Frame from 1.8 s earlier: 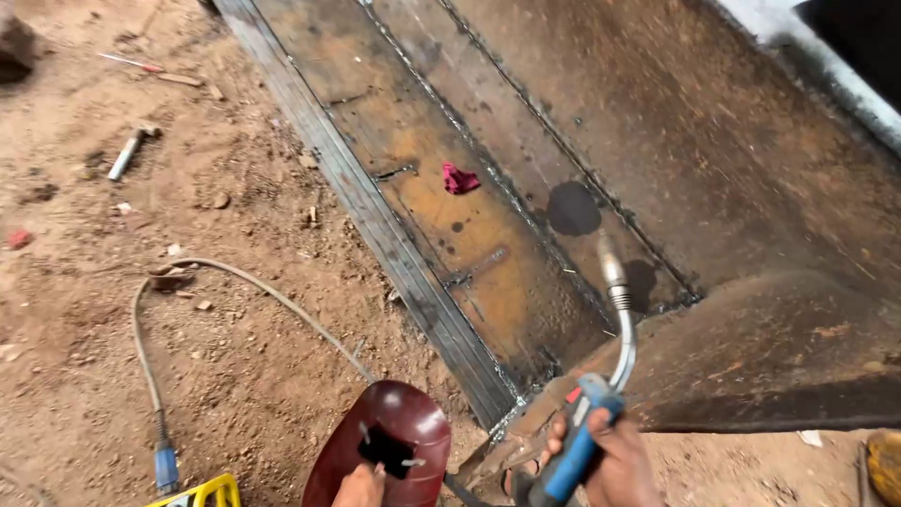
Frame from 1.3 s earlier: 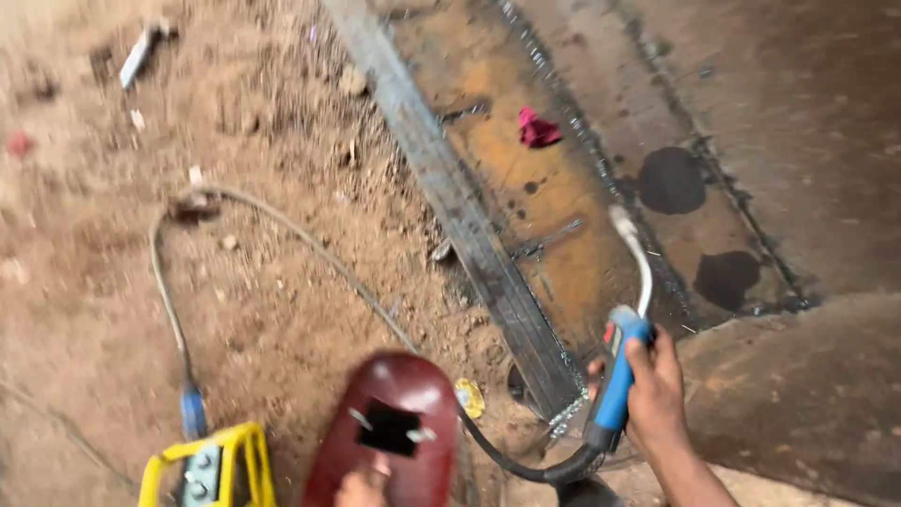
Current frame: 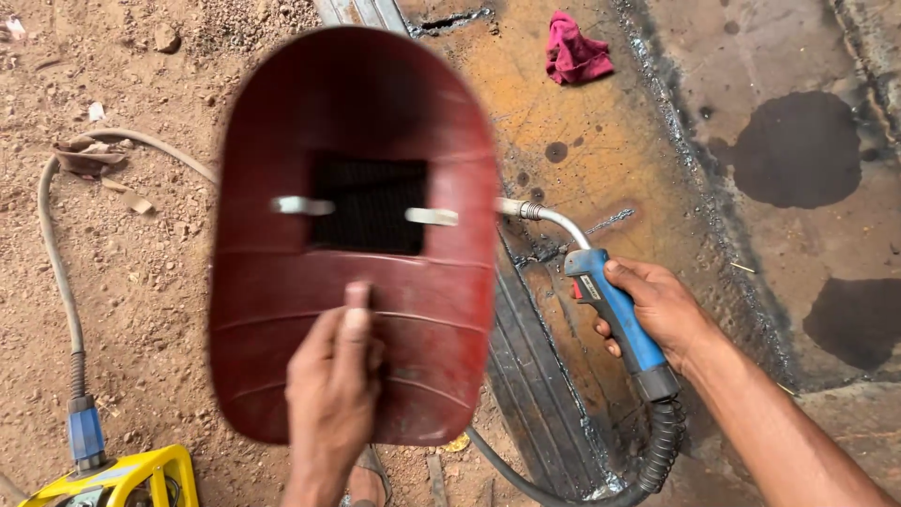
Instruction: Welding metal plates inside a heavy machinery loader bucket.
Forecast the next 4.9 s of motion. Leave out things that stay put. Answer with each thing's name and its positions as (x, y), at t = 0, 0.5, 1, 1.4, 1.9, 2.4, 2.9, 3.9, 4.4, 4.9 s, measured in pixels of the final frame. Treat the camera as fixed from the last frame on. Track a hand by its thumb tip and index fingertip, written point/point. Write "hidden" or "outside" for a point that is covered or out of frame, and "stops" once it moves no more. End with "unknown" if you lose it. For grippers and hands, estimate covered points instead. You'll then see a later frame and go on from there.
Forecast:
dark red handheld welding shield: (355, 239) (520, 272) (513, 273) (512, 273) (513, 271) (511, 266) stops
blue-handled MIG welding torch: (597, 282) (648, 353) (647, 351) (646, 349) stops
left hand: (355, 309)/(380, 328) (492, 324)/(495, 332) (485, 324)/(489, 341) (485, 326)/(489, 344) (484, 324)/(492, 343) (483, 321)/(489, 337) (481, 322)/(488, 342) (482, 318)/(488, 335) stops
right hand: (609, 264)/(584, 272) (615, 281)/(601, 278) (616, 282)/(598, 293) (615, 278)/(595, 283) (611, 280)/(595, 279) (614, 279)/(596, 288) (616, 281)/(596, 277) (615, 283)/(597, 284) (612, 279)/(594, 278) (610, 278)/(593, 274)

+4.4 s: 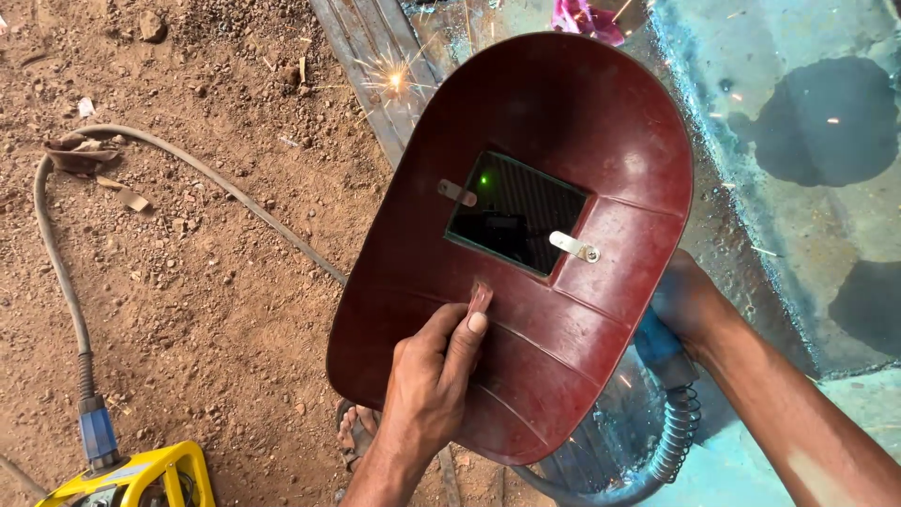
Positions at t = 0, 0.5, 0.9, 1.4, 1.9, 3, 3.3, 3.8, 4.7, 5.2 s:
right hand: (619, 264)/(601, 263) (617, 263)/(599, 259) (617, 262)/(600, 247) (618, 253)/(596, 263) (618, 254)/(598, 261) (611, 255)/(595, 247) (610, 253)/(595, 248) (607, 194)/(591, 162) stops

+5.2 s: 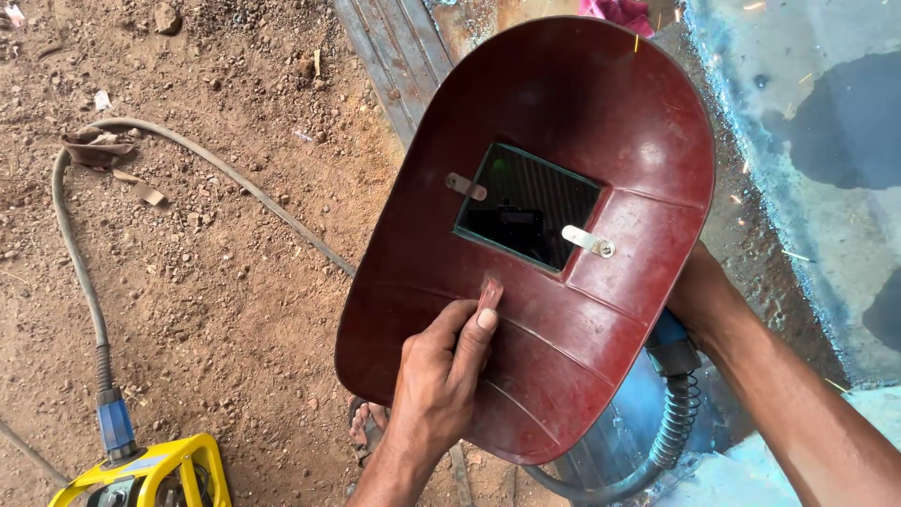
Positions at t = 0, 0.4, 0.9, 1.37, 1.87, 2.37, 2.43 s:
right hand: (630, 194)/(613, 162) (630, 199)/(613, 166) (630, 199)/(614, 165) (629, 191)/(612, 155) (630, 191)/(615, 153) (625, 203)/(602, 182) (624, 206)/(600, 189)

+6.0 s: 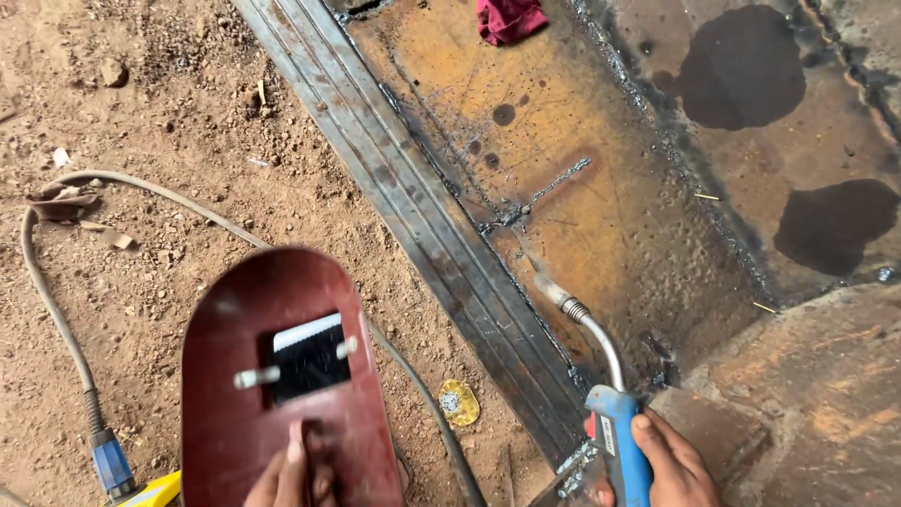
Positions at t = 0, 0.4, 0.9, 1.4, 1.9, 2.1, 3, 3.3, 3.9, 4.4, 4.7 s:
dark red handheld welding shield: (289, 394) (275, 309) (331, 286) (486, 332) (522, 368) (524, 369) (526, 372) (525, 366) (525, 359) (510, 345) (508, 344)
blue-handled MIG welding torch: (612, 411) (602, 418) (613, 431) (615, 449) (629, 504) outside outside outside (615, 500) (611, 469) (609, 467)
left hand: (292, 439)/(308, 423) (282, 362)/(316, 359) (336, 352)/(367, 363) (452, 389)/(452, 387) (483, 422)/(478, 427) (484, 424)/(479, 432) (485, 424)/(477, 436) (484, 417)/(482, 427) (485, 406)/(483, 408) (475, 391)/(475, 392) (471, 388)/(470, 388)
right hand: (646, 413)/(605, 406) (631, 419)/(595, 421) (636, 428)/(601, 428) (624, 427)/(595, 435) (644, 445)/(629, 436) (636, 443)/(619, 441) (625, 441)/(619, 439) (626, 430)/(597, 462) (628, 424)/(596, 445) (618, 413)/(593, 427) (616, 411)/(591, 416)

